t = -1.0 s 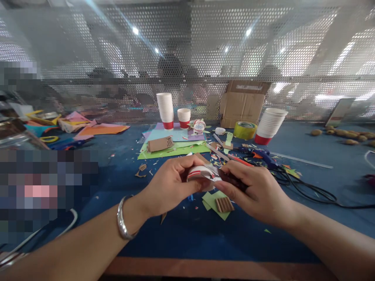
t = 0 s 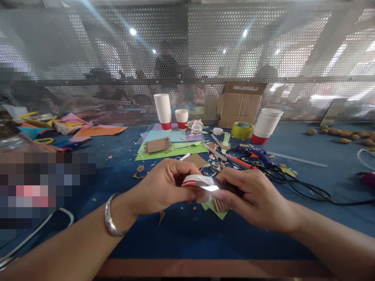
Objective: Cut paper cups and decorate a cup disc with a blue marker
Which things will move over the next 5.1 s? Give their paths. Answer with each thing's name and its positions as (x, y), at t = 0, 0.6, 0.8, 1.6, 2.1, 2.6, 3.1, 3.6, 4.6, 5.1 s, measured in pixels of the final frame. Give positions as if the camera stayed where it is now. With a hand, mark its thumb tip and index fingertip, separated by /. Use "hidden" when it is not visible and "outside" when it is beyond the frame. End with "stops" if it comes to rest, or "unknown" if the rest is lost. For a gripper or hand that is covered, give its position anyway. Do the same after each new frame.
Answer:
white paper cup base with red band: (196, 183) (198, 179) (197, 177) (201, 171) (202, 171) (200, 167) (197, 167) (197, 169) (192, 166) (201, 177)
red-handled scissors: (227, 187) (226, 179) (228, 176) (228, 171) (229, 172) (229, 169) (229, 170) (230, 172) stops
white paper disc: hidden (200, 183) (199, 180) (204, 175) (207, 173) (200, 167) (197, 168) (198, 170) (192, 166) (202, 180)
left hand: (210, 196)/(205, 196) (214, 188)/(210, 183) (212, 184)/(208, 177) (214, 184)/(213, 168) (212, 182)/(213, 162) (205, 171)/(209, 159) (204, 169)/(204, 157) (206, 168)/(205, 161) (201, 164)/(202, 158) (211, 181)/(213, 176)
right hand: (213, 193)/(223, 196) (214, 176)/(225, 190) (217, 167)/(226, 181) (209, 171)/(215, 178) (212, 169)/(218, 177) (214, 166)/(221, 176) (215, 168)/(221, 174) (216, 170)/(224, 179) (216, 168)/(227, 179) (212, 172)/(219, 176)

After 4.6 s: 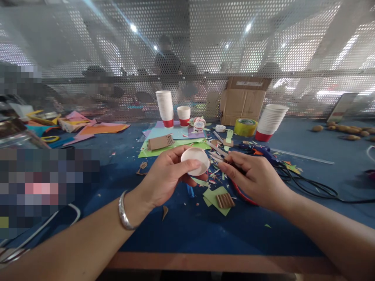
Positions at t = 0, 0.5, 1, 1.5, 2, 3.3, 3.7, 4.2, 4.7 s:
white paper cup base with red band: (195, 162) (203, 173) (202, 168) (202, 173) (200, 166) (202, 176) (202, 177) (201, 180) (199, 184)
red-handled scissors: (233, 168) (233, 169) (239, 160) (234, 170) (235, 172) (233, 179) (231, 177) (232, 178) (228, 179)
white paper disc: (195, 162) (205, 176) (203, 169) (203, 175) (202, 168) (204, 183) (203, 184) (202, 186) (200, 186)
left hand: (204, 160)/(205, 154) (214, 176)/(216, 172) (212, 176)/(211, 162) (214, 181)/(214, 174) (213, 173)/(210, 174) (215, 190)/(203, 190) (216, 193)/(208, 195) (213, 195)/(206, 196) (212, 196)/(205, 199)
right hand: (219, 164)/(230, 175) (215, 168)/(222, 172) (223, 157)/(227, 170) (216, 168)/(217, 171) (215, 171)/(218, 171) (216, 182)/(222, 184) (217, 181)/(230, 188) (215, 178)/(225, 190) (213, 177)/(222, 189)

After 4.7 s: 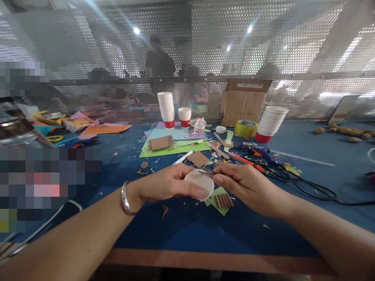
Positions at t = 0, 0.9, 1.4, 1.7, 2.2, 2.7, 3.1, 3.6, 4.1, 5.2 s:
white paper cup base with red band: (199, 183) (200, 177) (204, 178) (204, 178) (203, 177) (193, 156) (193, 156) (202, 160) (204, 159) (199, 160)
red-handled scissors: (227, 179) (232, 173) (232, 173) (232, 173) (232, 173) (236, 169) (230, 170) (227, 170) (228, 172) (229, 179)
white paper disc: (199, 186) (200, 178) (210, 180) (211, 179) (211, 178) (210, 169) (209, 180) stops
left hand: (210, 195)/(204, 198) (213, 186)/(207, 185) (215, 185)/(219, 177) (213, 190)/(214, 172) (212, 192)/(209, 173) (199, 157)/(202, 147) (195, 155)/(201, 147) (208, 168)/(214, 152) (197, 158)/(210, 151) (200, 177)/(208, 150)
right hand: (212, 177)/(220, 189) (219, 162)/(226, 176) (214, 169)/(220, 176) (215, 170)/(221, 174) (217, 174)/(220, 176) (221, 169)/(227, 173) (212, 170)/(221, 177) (212, 166)/(216, 179) (215, 169)/(215, 181) (214, 171)/(229, 189)

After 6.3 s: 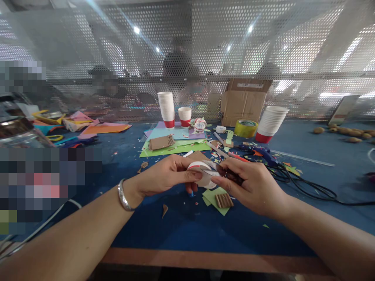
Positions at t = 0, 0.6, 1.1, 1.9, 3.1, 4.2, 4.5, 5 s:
white paper cup base with red band: (200, 173) (198, 172) (198, 174) (195, 169) (191, 170) (189, 175) (190, 170) (195, 174)
left hand: (205, 177)/(205, 183) (205, 175)/(201, 181) (206, 178)/(209, 179) (202, 171)/(206, 170) (196, 170)/(187, 177) (196, 174)/(191, 181) (201, 166)/(199, 174) (209, 170)/(206, 172)
right hand: (213, 179)/(225, 182) (214, 176)/(224, 182) (215, 176)/(223, 181) (216, 171)/(226, 173) (212, 175)/(222, 187) (211, 179)/(227, 192) (213, 175)/(223, 186) (214, 174)/(226, 182)

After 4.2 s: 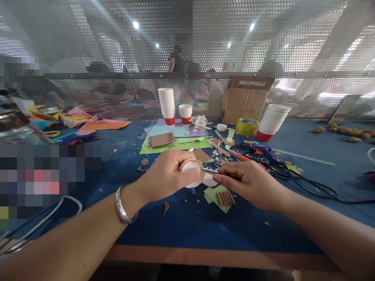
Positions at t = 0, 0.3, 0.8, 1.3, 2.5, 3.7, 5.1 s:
white paper cup base with red band: (191, 172) (192, 167) (197, 171) (199, 178) (201, 181) (197, 192) (194, 177)
left hand: (198, 171)/(193, 178) (204, 163)/(201, 171) (212, 167)/(208, 169) (212, 172)/(208, 176) (216, 175)/(208, 184) (216, 189)/(204, 195) (199, 165)/(198, 167)
right hand: (213, 176)/(229, 190) (215, 173)/(225, 183) (217, 171)/(228, 179) (216, 175)/(229, 182) (216, 175)/(233, 184) (214, 184)/(230, 190) (214, 175)/(229, 182)

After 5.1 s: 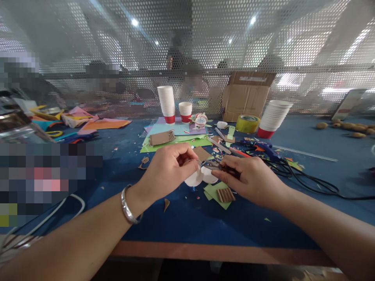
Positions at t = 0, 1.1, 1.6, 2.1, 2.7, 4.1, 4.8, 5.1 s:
white paper cup base with red band: (194, 174) (200, 162) (200, 156) (199, 155) (198, 154) (200, 159) (206, 174) (205, 177)
red-handled scissors: (227, 169) (231, 170) (233, 173) (233, 172) (232, 170) (237, 165) (231, 165) (233, 167)
left hand: (198, 163)/(197, 164) (212, 168)/(197, 156) (206, 172)/(193, 162) (207, 168)/(194, 163) (205, 163)/(193, 164) (206, 156)/(201, 157) (216, 174)/(212, 168) (216, 178)/(214, 177)
right hand: (213, 173)/(228, 179) (217, 165)/(222, 180) (216, 168)/(223, 182) (216, 167)/(223, 183) (215, 165)/(219, 180) (219, 163)/(232, 170) (214, 168)/(219, 174) (216, 171)/(218, 178)

